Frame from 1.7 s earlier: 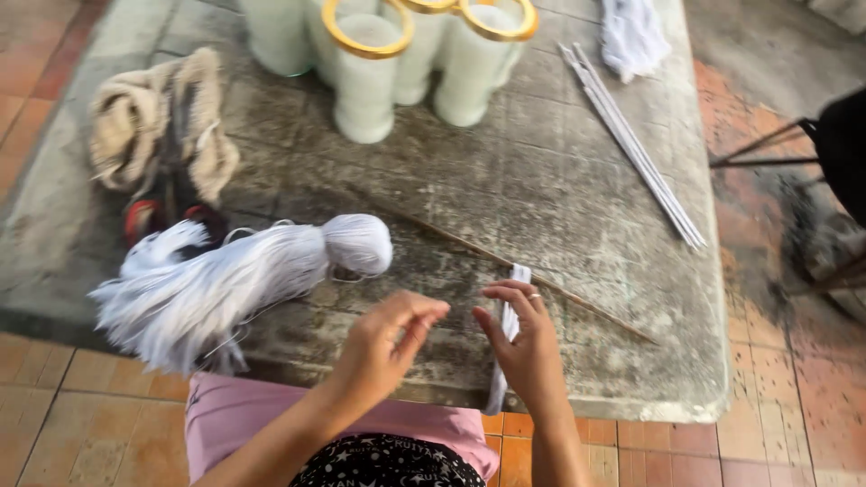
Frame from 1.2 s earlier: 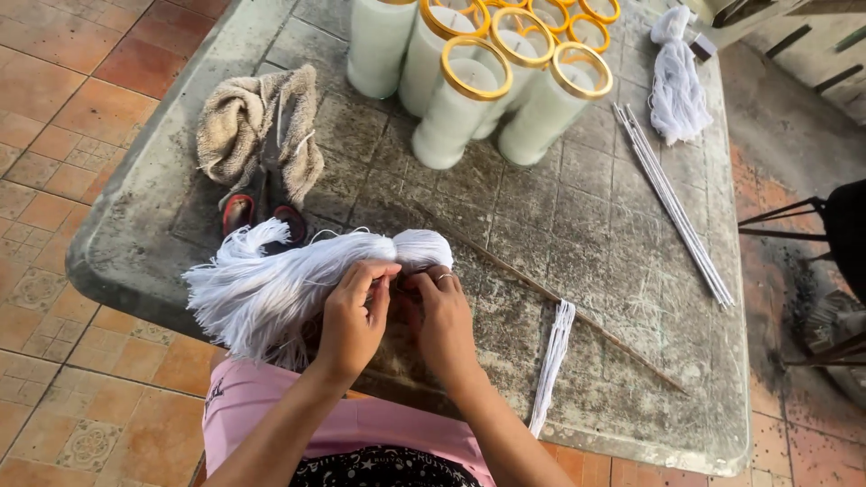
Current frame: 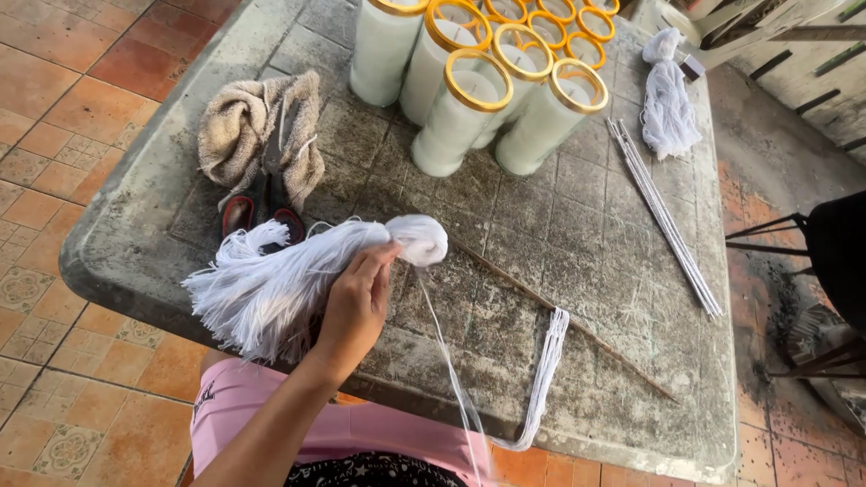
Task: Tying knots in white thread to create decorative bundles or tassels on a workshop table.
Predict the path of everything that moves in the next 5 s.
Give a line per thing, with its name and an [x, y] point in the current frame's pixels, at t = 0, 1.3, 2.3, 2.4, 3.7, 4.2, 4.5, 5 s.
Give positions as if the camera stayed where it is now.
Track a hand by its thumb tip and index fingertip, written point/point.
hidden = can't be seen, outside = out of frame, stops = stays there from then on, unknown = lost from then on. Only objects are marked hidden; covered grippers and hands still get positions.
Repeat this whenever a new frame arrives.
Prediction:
white thread strand: [451, 368] [497, 307] [499, 302] [435, 332] [424, 333] [444, 324] [480, 316] [469, 318]
left hand: [385, 267]/[402, 253] [402, 302]/[390, 305] [414, 294]/[406, 295] [440, 315]/[466, 283] [453, 344]/[459, 334] [482, 381]/[477, 383] [474, 319]/[464, 316] [481, 327]/[480, 300]
right hand: [503, 380]/[518, 396] [422, 318]/[429, 317] [404, 321]/[403, 321] [438, 321]/[436, 317] [460, 346]/[459, 332] [481, 314]/[483, 310] [477, 329]/[481, 322] [485, 320]/[473, 323]

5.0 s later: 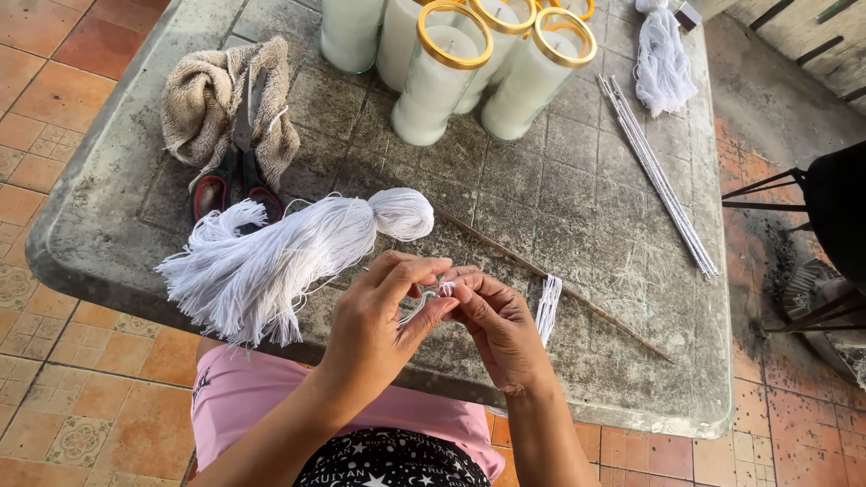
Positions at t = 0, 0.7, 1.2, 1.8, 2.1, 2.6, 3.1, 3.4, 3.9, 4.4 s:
white thread strand: [441, 289] [452, 297] [441, 298] [432, 299] [429, 299] [442, 297] [434, 299] [429, 301] [434, 338] [420, 340]
left hand: [451, 299]/[449, 270] [442, 304]/[444, 302] [425, 292]/[418, 271] [423, 300]/[420, 262] [419, 301]/[418, 261] [419, 310]/[430, 265] [414, 301]/[425, 262] [411, 297]/[421, 259] [418, 306]/[432, 273] [409, 281]/[416, 253]
right hand: [459, 291]/[447, 295] [460, 283]/[454, 293] [450, 288]/[442, 300] [441, 295]/[436, 302] [439, 299]/[437, 303] [439, 298]/[443, 303] [446, 308]/[440, 309] [441, 304]/[435, 308] [442, 298]/[419, 285] [451, 279]/[428, 318]

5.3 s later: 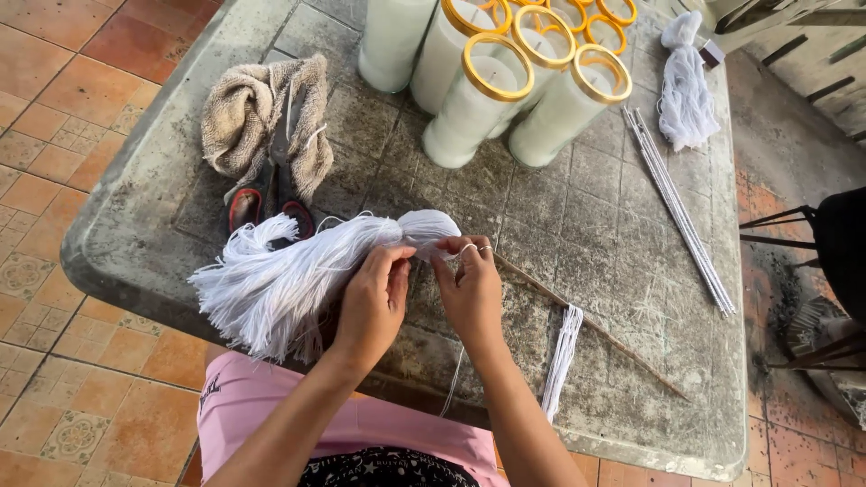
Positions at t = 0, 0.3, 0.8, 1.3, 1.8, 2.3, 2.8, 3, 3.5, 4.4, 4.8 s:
white thread strand: [457, 365] [451, 360] [507, 365] [560, 369] [545, 351] [544, 351] [545, 352] [545, 352] hidden hidden [509, 404]
white thread strand: hidden hidden [491, 372] [517, 308] [523, 315] [517, 315] [515, 314] [515, 314] [497, 321] [471, 313] [431, 359]
left hand: [402, 263]/[411, 249] [402, 259]/[412, 247] [403, 259]/[414, 250] [421, 314]/[437, 307] [407, 332]/[405, 329] [421, 321]/[414, 321] [397, 295]/[386, 302] [399, 301]/[391, 301] [463, 324]/[459, 304] [453, 320]/[464, 314] [476, 373]/[488, 374]
right hand: [432, 260]/[440, 252] [432, 254]/[436, 255] [530, 449]/[544, 456] [616, 309]/[624, 311] [437, 324]/[444, 313] [433, 320]/[440, 316] [439, 323]/[448, 319] [440, 324]/[449, 318] [447, 331]/[450, 325] [468, 315]/[468, 306] [478, 370]/[476, 362]

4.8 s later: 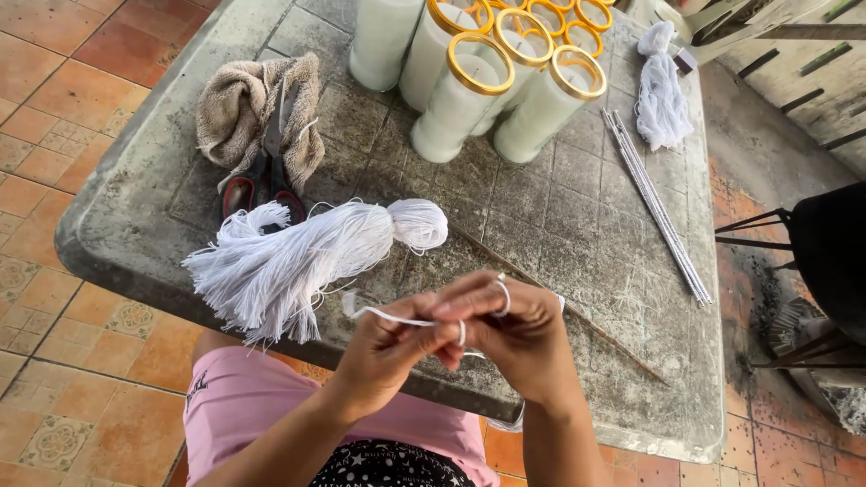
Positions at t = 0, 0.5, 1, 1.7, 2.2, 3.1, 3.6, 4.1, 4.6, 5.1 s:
white thread strand: [474, 354] [456, 344] [454, 345] [455, 348] hidden hidden hidden hidden hidden hidden
white thread strand: [403, 319] [406, 304] [462, 306] [460, 300] [452, 311] [453, 306] [449, 312] [442, 310] [444, 309] [464, 290]
left hand: [446, 335]/[459, 337] [449, 332]/[450, 298] [453, 289]/[449, 291] [450, 309]/[452, 300] [447, 303]/[449, 304] [434, 292]/[435, 298] [440, 293]/[432, 302] [436, 299]/[432, 312] [436, 293]/[434, 302] [460, 303]/[462, 297]
right hand: [446, 326]/[442, 316] [469, 292]/[468, 290] [457, 310]/[461, 308] [465, 309]/[458, 305] [463, 298]/[460, 314] [469, 302]/[447, 292] [466, 287]/[459, 288] [439, 309]/[443, 303] [442, 310]/[448, 308] [541, 265]/[441, 247]

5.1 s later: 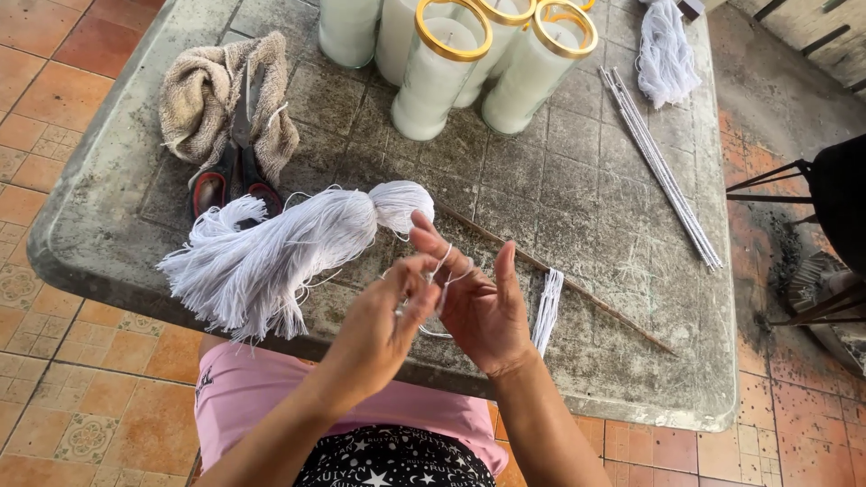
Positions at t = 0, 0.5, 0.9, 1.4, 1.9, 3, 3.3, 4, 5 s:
white thread strand: [440, 277] [459, 280] [417, 295] [412, 302] hidden hidden hidden hidden hidden
white thread strand: hidden hidden hidden [402, 259] [548, 408] [482, 300] [456, 297] [435, 309] [438, 315]
left hand: [437, 292]/[441, 283] [450, 322]/[436, 341] [369, 247]/[380, 240] [368, 233]/[386, 222] [384, 238]/[404, 225] [378, 324]/[379, 321] [371, 295]/[381, 287] [405, 301]/[407, 300] [430, 327]/[449, 324]
right hand: [520, 246]/[412, 232] [530, 226]/[465, 213] [431, 254]/[435, 253] [415, 288]/[422, 287] [457, 358]/[478, 368] [411, 352]/[410, 344] [422, 307]/[434, 303] [416, 313]/[438, 312] [439, 288]/[454, 293]

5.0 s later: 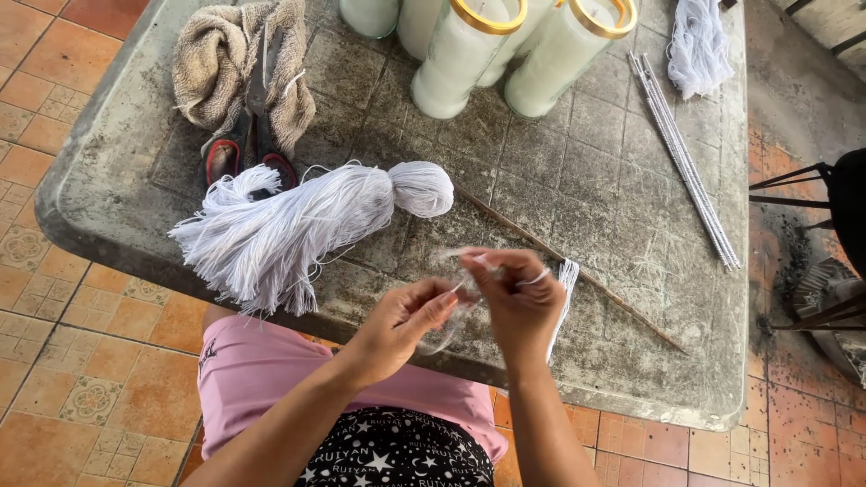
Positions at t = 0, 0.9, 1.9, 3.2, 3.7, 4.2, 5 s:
white thread strand: [456, 288] [426, 261] [427, 294] [450, 289] [443, 287] [445, 286] [464, 284]
left hand: [449, 299]/[467, 298] [404, 277]/[411, 281] [475, 364]/[465, 363] [437, 278]/[432, 284] [432, 271]/[429, 282] [433, 279]/[431, 289] [447, 246]/[455, 241]
right hand: [459, 261]/[474, 267] [435, 262]/[430, 255] [474, 273]/[473, 265] [466, 289]/[456, 290] [451, 291]/[451, 299] [468, 283]/[452, 283] [515, 265]/[509, 289]

